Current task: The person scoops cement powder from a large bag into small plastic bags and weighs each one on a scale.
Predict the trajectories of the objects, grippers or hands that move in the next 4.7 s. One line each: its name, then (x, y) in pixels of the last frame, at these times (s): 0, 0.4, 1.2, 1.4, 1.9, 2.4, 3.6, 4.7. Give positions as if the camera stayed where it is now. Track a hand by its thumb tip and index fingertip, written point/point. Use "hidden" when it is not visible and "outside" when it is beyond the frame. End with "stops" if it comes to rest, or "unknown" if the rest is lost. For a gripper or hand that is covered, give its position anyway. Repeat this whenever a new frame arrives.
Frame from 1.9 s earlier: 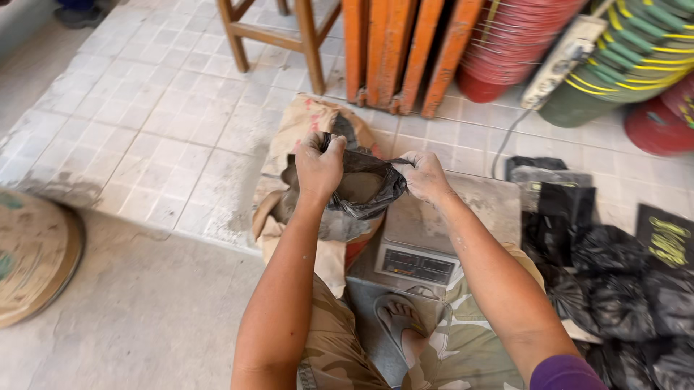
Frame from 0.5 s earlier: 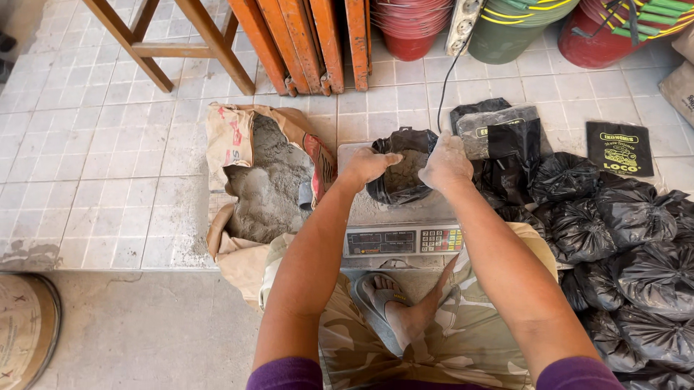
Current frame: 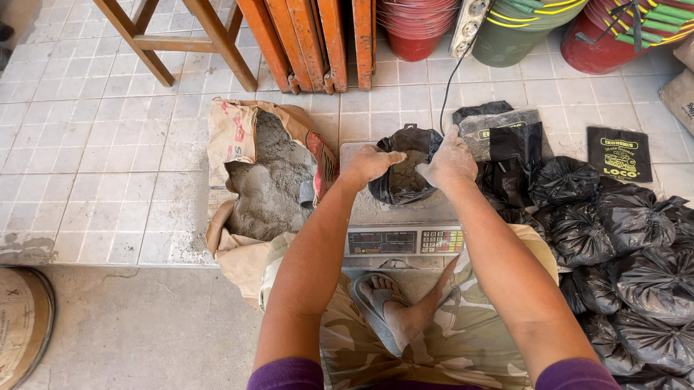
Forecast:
small black plastic bag of cement: (406, 168) (404, 167) (276, 198) (271, 216) (267, 218) (268, 221) (279, 231) (247, 235)
grey plastic scoop cup: (307, 194) (307, 194) hidden hidden hidden (284, 165) (258, 214) (241, 204)
left hand: (402, 156)/(387, 160) (400, 152)/(391, 155) (236, 175)/(238, 177) (240, 211)/(239, 212) (249, 223)/(245, 224) (244, 221)/(245, 223) (254, 219)/(254, 218) (213, 214)/(219, 220)
right hand: (422, 168)/(457, 130) (424, 170)/(453, 141) (307, 168)/(305, 174) (290, 194)/(293, 190) (313, 212)/(301, 185) (283, 177)/(273, 166) (250, 226)/(267, 211) (260, 216)/(240, 191)

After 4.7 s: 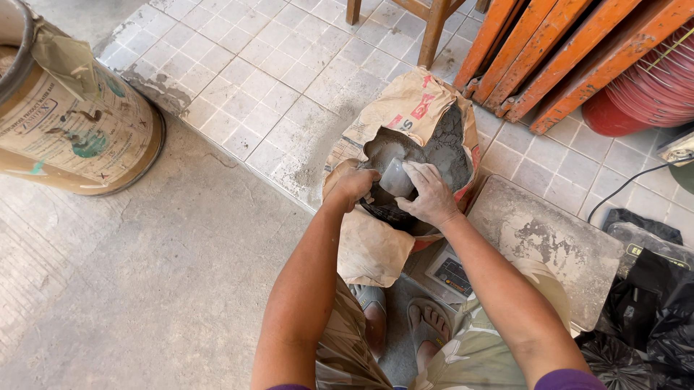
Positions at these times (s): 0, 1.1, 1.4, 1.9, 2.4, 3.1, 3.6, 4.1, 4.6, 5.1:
small black plastic bag of cement: (390, 208) (394, 202) (396, 202) (397, 194) (394, 198) (399, 195) (395, 202) (390, 217) (399, 200) (398, 200)
grey plastic scoop cup: (397, 177) (431, 167) hidden hidden hidden hidden (418, 167) (392, 191) (420, 169) hidden
left hand: (376, 172)/(373, 179) (376, 187)/(372, 192) (377, 186)/(373, 189) (377, 169)/(374, 171) (374, 184)/(368, 173) (377, 193)/(374, 198) (368, 173)/(372, 185) (376, 192)/(372, 197) (374, 206)/(369, 208) (372, 197)/(366, 204)
right hand: (402, 196)/(404, 164) (436, 182)/(437, 153) (432, 182)/(432, 172) (423, 182)/(425, 181) (420, 181)/(413, 181) (433, 206)/(434, 191) (405, 177)/(429, 153) (384, 201)/(404, 190) (426, 156)/(431, 161) (413, 168)/(431, 184)

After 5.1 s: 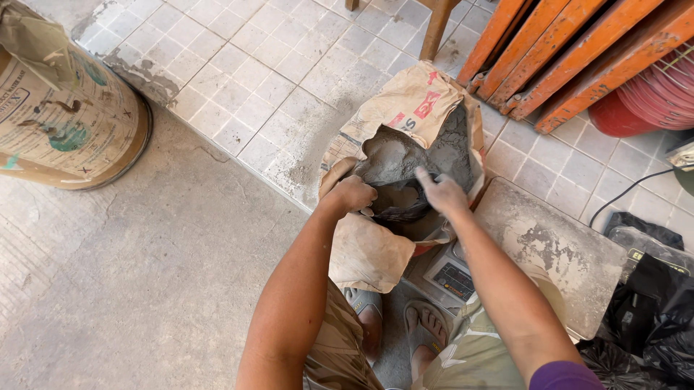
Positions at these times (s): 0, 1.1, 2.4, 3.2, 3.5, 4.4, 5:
small black plastic bag of cement: (399, 199) (579, 226) (580, 262) (590, 264) (540, 222) (390, 206) (391, 209)
grey plastic scoop cup: hidden (467, 194) (467, 194) (467, 194) (452, 192) (425, 190) (421, 175)
left hand: (373, 195)/(366, 202) (582, 178)/(561, 175) (583, 249)/(559, 240) (590, 220)/(576, 221) (544, 164)/(527, 165) (377, 199)/(366, 197) (378, 198)/(370, 195)
right hand: (417, 166)/(434, 183) (636, 248)/(626, 250) (605, 267)/(643, 270) (648, 268)/(646, 260) (603, 213)/(593, 207) (433, 186)/(442, 189) (419, 191)/(427, 164)

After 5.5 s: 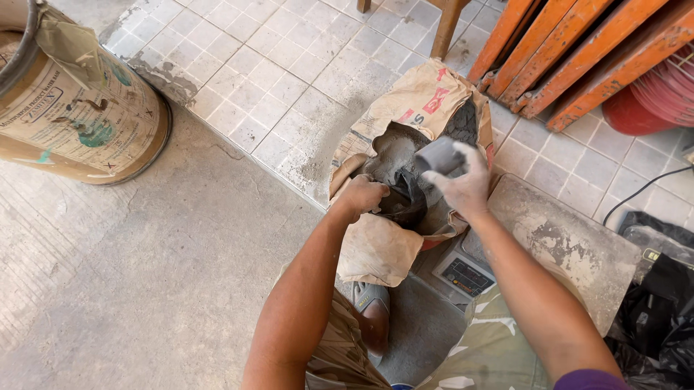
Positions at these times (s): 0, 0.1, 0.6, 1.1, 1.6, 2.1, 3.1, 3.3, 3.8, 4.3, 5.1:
small black plastic bag of cement: (402, 198) (404, 208) (395, 214) (401, 212) (403, 198) (405, 197) (405, 196) (406, 196) (406, 199) (421, 186) (580, 236)
grey plastic scoop cup: (438, 158) (411, 185) (403, 189) (399, 190) (454, 150) (454, 160) (451, 160) (446, 163) hidden hidden (466, 205)
left hand: (387, 191)/(378, 187) (391, 187)/(381, 184) (383, 196)/(378, 191) (381, 200)/(380, 193) (383, 193)/(377, 198) (387, 191)/(381, 195) (391, 187)/(382, 193) (391, 187)/(383, 193) (391, 184)/(384, 188) (403, 150)/(397, 151) (597, 196)/(579, 196)
right hand: (426, 174)/(456, 145) (400, 195)/(417, 171) (390, 192)/(415, 179) (404, 185)/(415, 177) (449, 171)/(463, 136) (449, 178)/(443, 159) (459, 159)/(466, 146) (451, 162)/(468, 147) (408, 199)/(433, 188) (457, 169)/(453, 173) (634, 239)/(626, 238)

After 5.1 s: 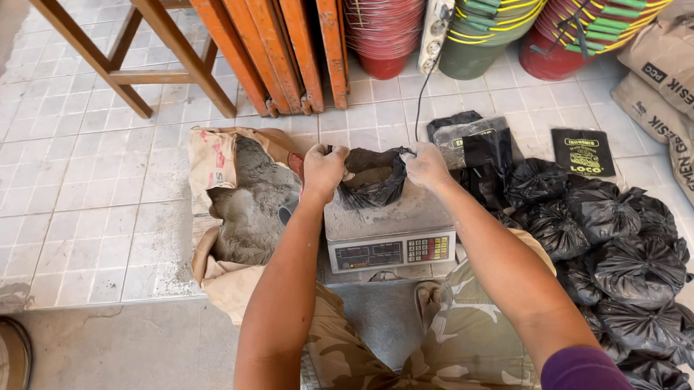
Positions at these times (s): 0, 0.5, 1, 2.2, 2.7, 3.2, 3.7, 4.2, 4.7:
small black plastic bag of cement: (371, 179) (379, 184) (376, 184) (382, 202) (386, 201) (390, 195) (388, 196) stops
left hand: (344, 151)/(339, 157) (362, 173)/(355, 177) (361, 175)/(357, 178) (391, 182)/(391, 180) (392, 195)/(380, 167) (390, 168)/(381, 166) (378, 158)/(385, 163) (383, 172)/(373, 162) (384, 178)/(375, 167)
right hand: (406, 155)/(405, 156) (389, 168)/(414, 158) (380, 180)/(413, 149) (377, 178)/(381, 173) (389, 170)/(393, 168) (399, 161)/(397, 157) (390, 155)/(392, 159) (387, 166)/(389, 170) (384, 155)/(381, 157)

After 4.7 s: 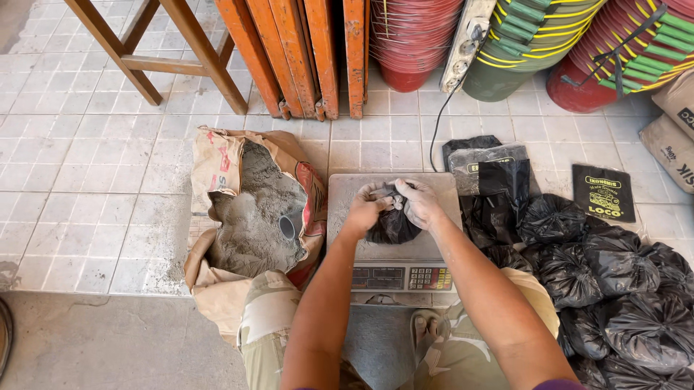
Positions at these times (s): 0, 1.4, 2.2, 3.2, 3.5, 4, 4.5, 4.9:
left hand: (391, 197)/(383, 184) (358, 179)/(358, 183) (390, 198)/(390, 183) (385, 201)/(391, 197) (390, 196)/(392, 198) (401, 245)/(387, 188) (396, 230)/(388, 194) (392, 230)/(386, 195)
right hand: (394, 175)/(391, 177) (411, 242)/(414, 246) (392, 193)/(390, 188) (394, 209)/(393, 204) (394, 211)/(394, 205) (390, 208)/(394, 199) (391, 222)/(391, 198) (389, 223)/(389, 199)

